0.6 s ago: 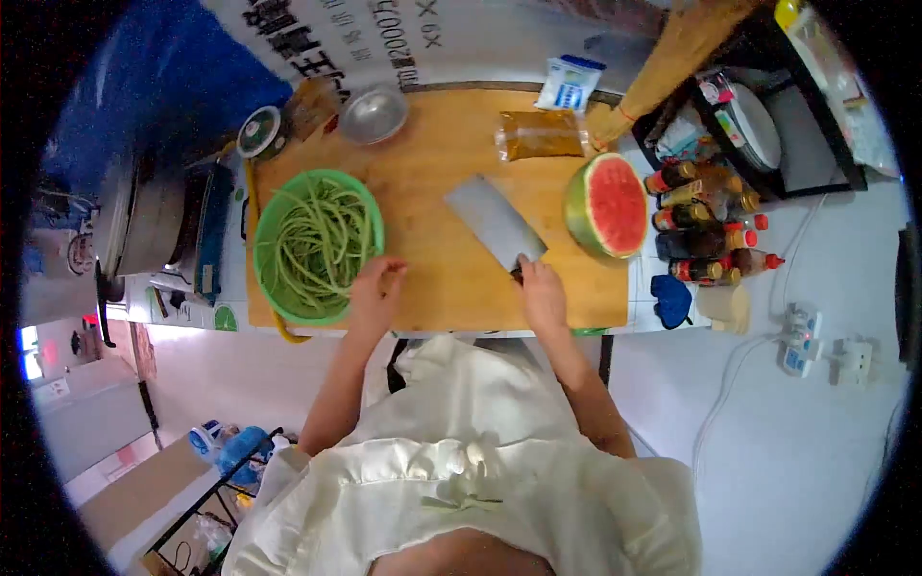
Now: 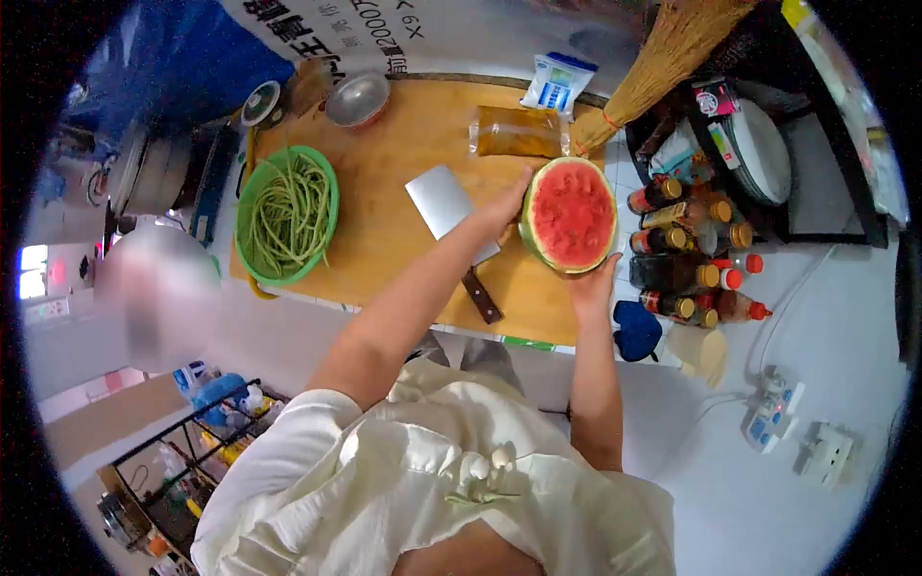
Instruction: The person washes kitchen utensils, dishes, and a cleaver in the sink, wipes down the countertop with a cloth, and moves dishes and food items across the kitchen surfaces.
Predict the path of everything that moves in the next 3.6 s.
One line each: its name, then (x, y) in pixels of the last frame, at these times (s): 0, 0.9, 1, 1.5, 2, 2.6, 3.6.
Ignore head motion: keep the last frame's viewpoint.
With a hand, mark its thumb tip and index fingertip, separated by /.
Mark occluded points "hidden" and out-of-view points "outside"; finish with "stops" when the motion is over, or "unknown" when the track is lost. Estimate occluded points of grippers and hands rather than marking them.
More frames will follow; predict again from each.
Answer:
half watermelon: (569, 216) (317, 433) (315, 459) (344, 565) (355, 559) (355, 559) hidden
steel cleaver with wooden handle: (451, 219) (451, 219) (451, 219) (451, 219) (451, 219) (451, 219) (487, 230)
left hand: (530, 168)/(546, 177) (289, 457)/(305, 435) (298, 487)/(311, 465) outside outside/(373, 567) (368, 510)/(370, 501) (353, 309)/(344, 296)
right hand: (618, 251)/(594, 234) (333, 404)/(337, 401) (316, 431)/(324, 426) (306, 541)/(322, 537) (325, 542)/(336, 537) (334, 464)/(342, 462) (528, 296)/(544, 279)

